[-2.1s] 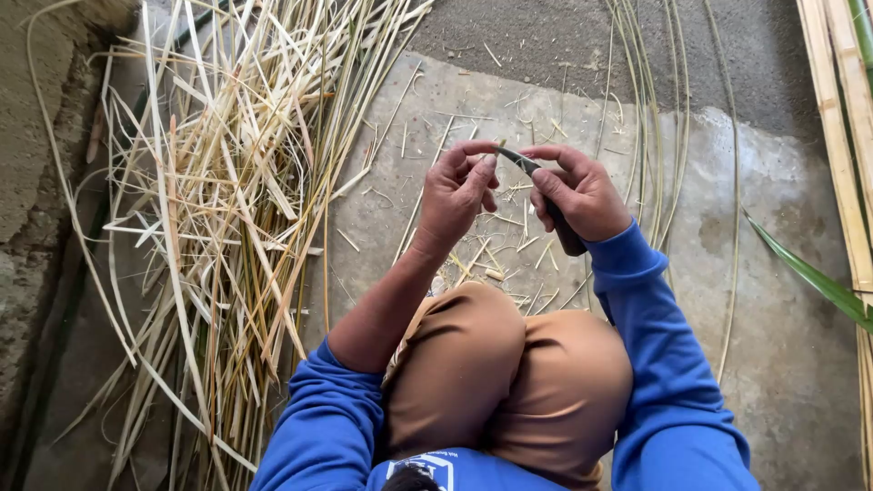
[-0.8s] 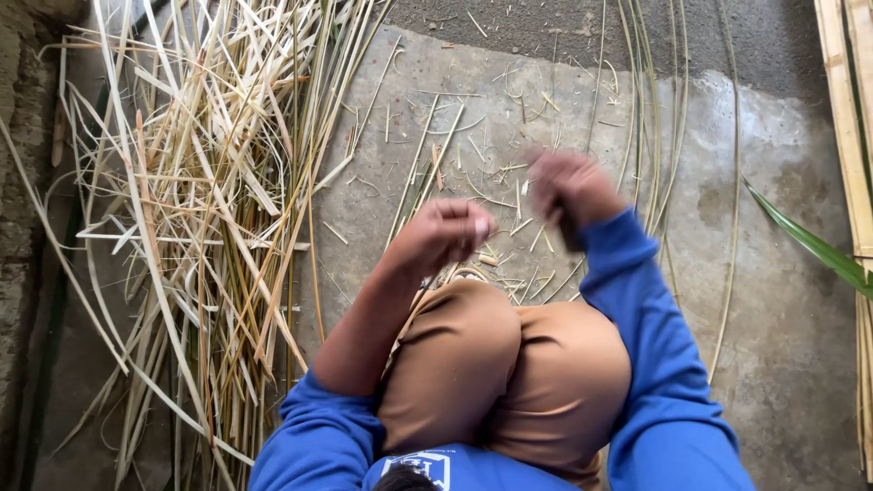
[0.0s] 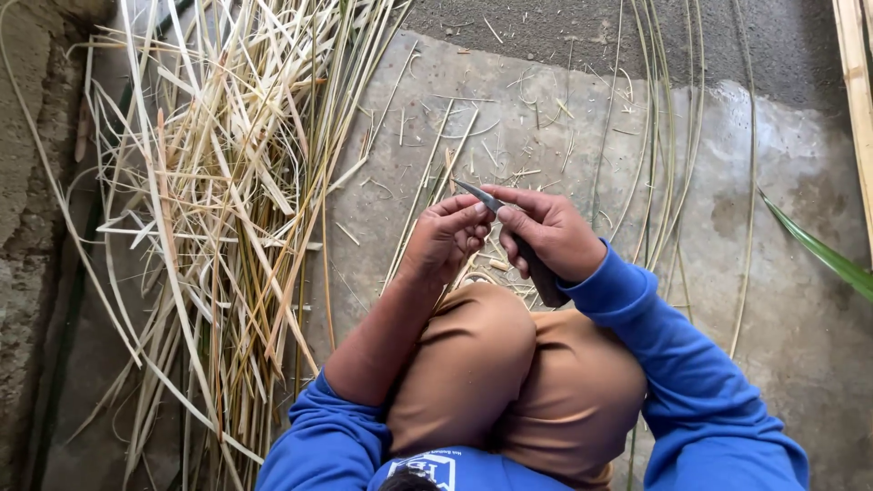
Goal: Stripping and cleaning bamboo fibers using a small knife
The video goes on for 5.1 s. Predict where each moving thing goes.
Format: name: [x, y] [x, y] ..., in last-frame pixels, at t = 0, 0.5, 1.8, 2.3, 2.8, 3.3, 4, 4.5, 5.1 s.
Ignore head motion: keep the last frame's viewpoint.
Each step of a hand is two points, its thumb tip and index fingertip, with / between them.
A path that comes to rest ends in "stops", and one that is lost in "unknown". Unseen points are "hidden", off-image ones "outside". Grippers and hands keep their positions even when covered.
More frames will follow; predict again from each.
small dark-handled knife: [518, 235] [522, 238] [524, 244] [550, 239] [536, 226] [522, 243] [527, 252] stops
long green bamboo strip: [467, 245] [469, 246] [471, 240] [471, 229] [470, 236] [471, 217] [474, 224] [475, 227] [477, 230]
left hand: [480, 206]/[480, 203] [479, 209]/[480, 208] [491, 217]/[490, 216] [486, 211]/[472, 183] [470, 236]/[471, 228] [481, 214]/[481, 210] [481, 225]/[478, 229] [481, 227]/[476, 239] [480, 233]/[475, 242]
right hand: [509, 210]/[492, 184] [509, 212]/[501, 171] [513, 223]/[506, 175] [538, 211]/[528, 174] [524, 200]/[510, 177] [506, 217]/[491, 189] [507, 229]/[489, 201] [500, 228]/[488, 208] [501, 233]/[490, 215]

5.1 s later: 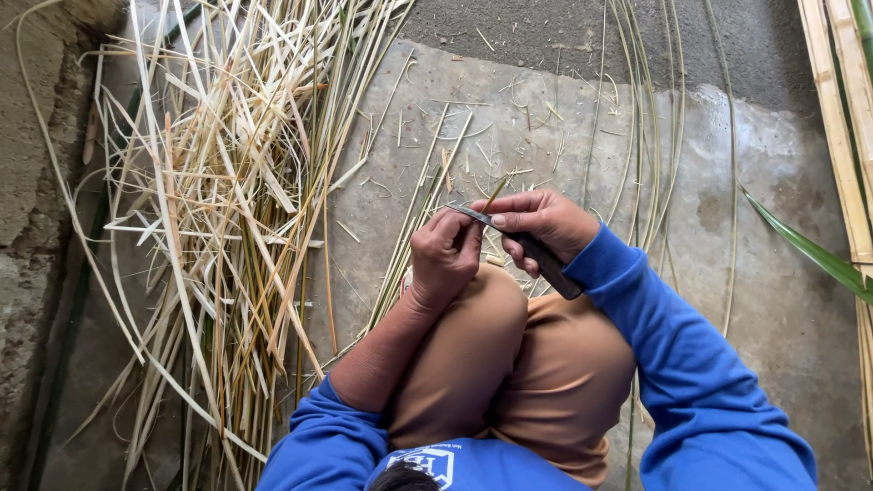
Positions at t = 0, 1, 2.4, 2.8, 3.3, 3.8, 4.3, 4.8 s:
long green bamboo strip: [476, 218] [472, 218] [459, 219] [463, 231] [458, 233] [464, 222] [468, 216] [476, 214]
left hand: [479, 220]/[475, 229] [475, 218]/[470, 229] [477, 170]/[487, 157] [485, 179]/[495, 165] [478, 169]/[495, 163] [489, 141]/[492, 168] [486, 114]/[483, 163] [455, 111]/[467, 159]
right hand: [500, 221]/[489, 204] [499, 219]/[488, 200] [512, 169]/[500, 160] [508, 159]/[509, 145] [507, 170]/[513, 160] [512, 174]/[518, 167] [516, 168]/[521, 160] [525, 162]/[527, 150]

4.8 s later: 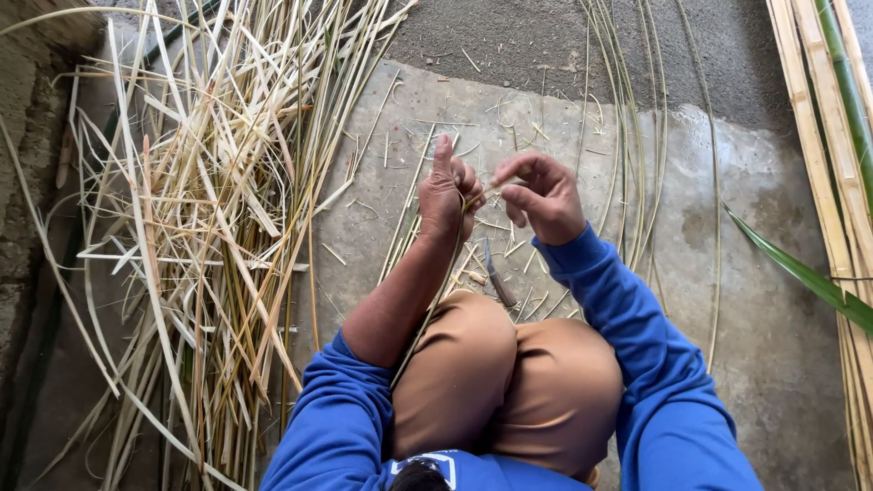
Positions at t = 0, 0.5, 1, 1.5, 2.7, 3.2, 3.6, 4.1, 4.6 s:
long green bamboo strip: [457, 239] [453, 236] [458, 221] [459, 208] [457, 197] [470, 183] [462, 190] [469, 178] [455, 196]
left hand: [434, 137]/[448, 184] [420, 143]/[436, 183] [452, 129]/[467, 163] [449, 118]/[462, 156] [442, 96]/[453, 122] [468, 103]/[476, 128] [447, 96]/[459, 115] [469, 95]/[476, 124] [431, 88]/[445, 115]
right hand: [505, 188]/[506, 176] [491, 198]/[492, 186] [479, 192]/[484, 179] [472, 192]/[477, 179] [464, 195]/[470, 183] [479, 163]/[492, 150] [465, 184]/[476, 169] [482, 169]/[487, 157] [464, 203]/[466, 186]

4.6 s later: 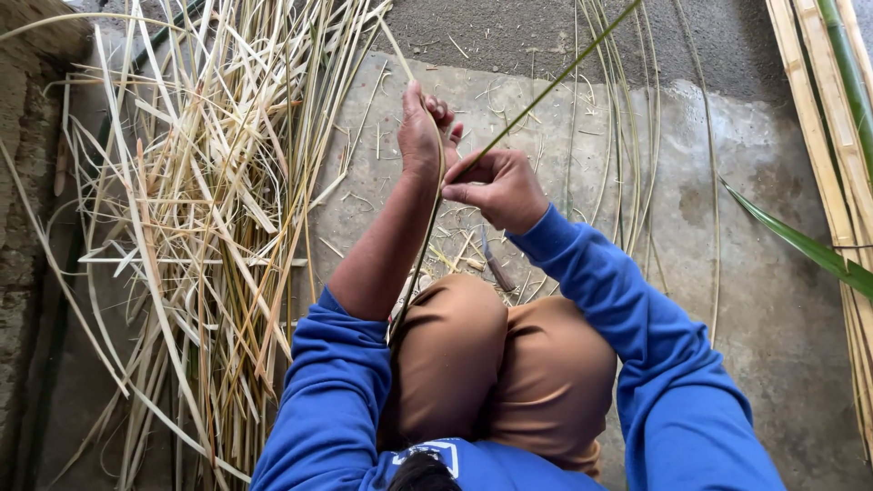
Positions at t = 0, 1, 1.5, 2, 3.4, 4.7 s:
long green bamboo strip: [439, 191] [454, 174] [437, 199] [449, 176] [430, 199] [445, 179]
left hand: [410, 84]/[426, 110] [432, 96]/[444, 124] [408, 91]/[421, 113] [438, 101]/[445, 130] [404, 86]/[419, 106] [458, 112]/[473, 145]
right hand: [448, 198]/[448, 180] [452, 161]/[468, 143] [432, 206]/[444, 185] [451, 168]/[461, 156] [438, 201]/[438, 190] [441, 176]/[452, 160]

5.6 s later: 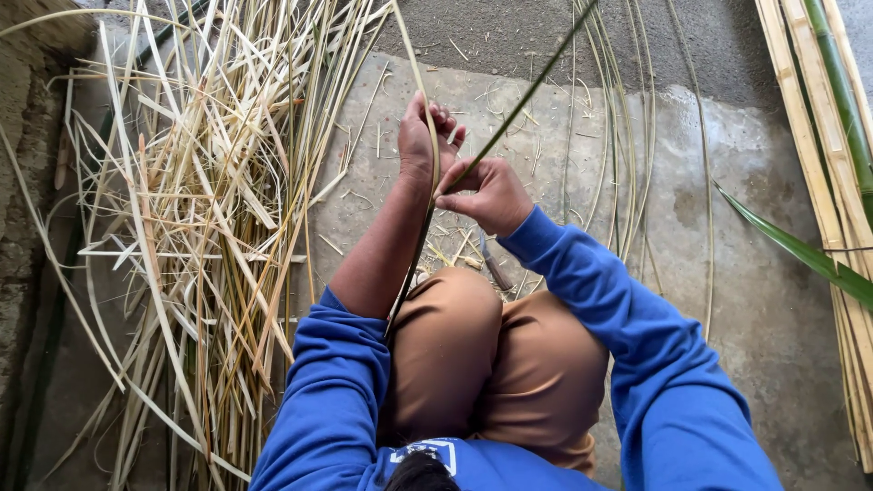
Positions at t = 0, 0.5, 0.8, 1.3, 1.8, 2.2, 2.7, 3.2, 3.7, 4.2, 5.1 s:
long green bamboo strip: [432, 200] [445, 165] [439, 173] [446, 179] [443, 172] [433, 193] [449, 164] [437, 187] [448, 161] [434, 192] [426, 197]
left hand: [414, 93]/[427, 114] [440, 87]/[448, 114] [426, 89]/[436, 114] [452, 96]/[462, 129] [428, 93]/[438, 116] [409, 82]/[421, 100] [435, 93]/[445, 121] [425, 87]/[437, 107] [432, 102]/[444, 125] [413, 96]/[426, 110] [392, 97]/[406, 111]
right hand: [428, 208]/[439, 186] [456, 160]/[462, 143] [448, 170]/[450, 153] [440, 177]/[451, 158] [453, 169]/[455, 153] [440, 194]/[443, 180] [454, 153]/[462, 139] [434, 185]/[442, 168] [452, 152]/[464, 135] [441, 190]/[443, 178] [434, 202]/[434, 186]

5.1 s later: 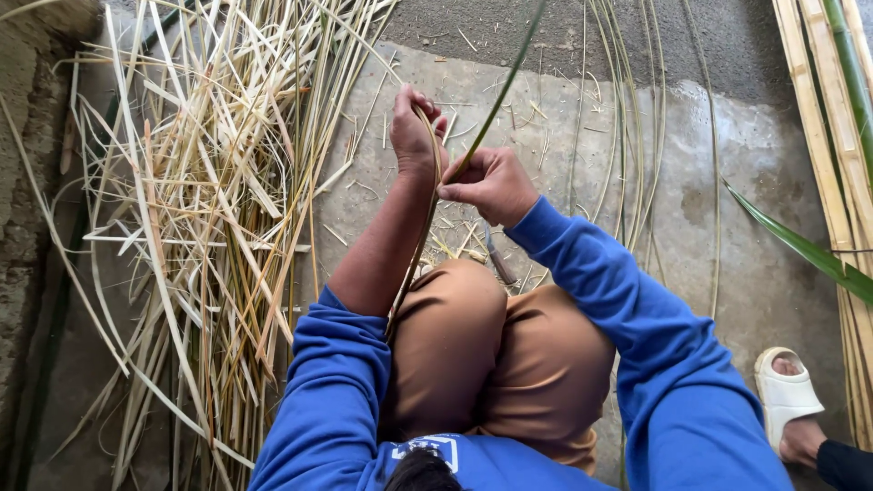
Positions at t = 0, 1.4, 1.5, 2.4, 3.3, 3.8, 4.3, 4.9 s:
long green bamboo strip: [436, 192] [463, 148] [463, 141] [446, 171] [452, 170] [458, 159] [455, 168] [460, 168]
left hand: [405, 90]/[419, 105] [454, 91]/[475, 119] [457, 88]/[471, 111] [411, 81]/[424, 79] [423, 94]/[436, 100] [462, 103]/[476, 122] [440, 96]/[450, 108] [459, 124]/[470, 148]
right hand: [445, 197]/[445, 181] [475, 137]/[481, 129] [473, 127]/[478, 118] [455, 171]/[458, 155] [461, 167]/[465, 156] [463, 152]/[475, 139] [457, 166]/[469, 150] [457, 162]/[473, 148]

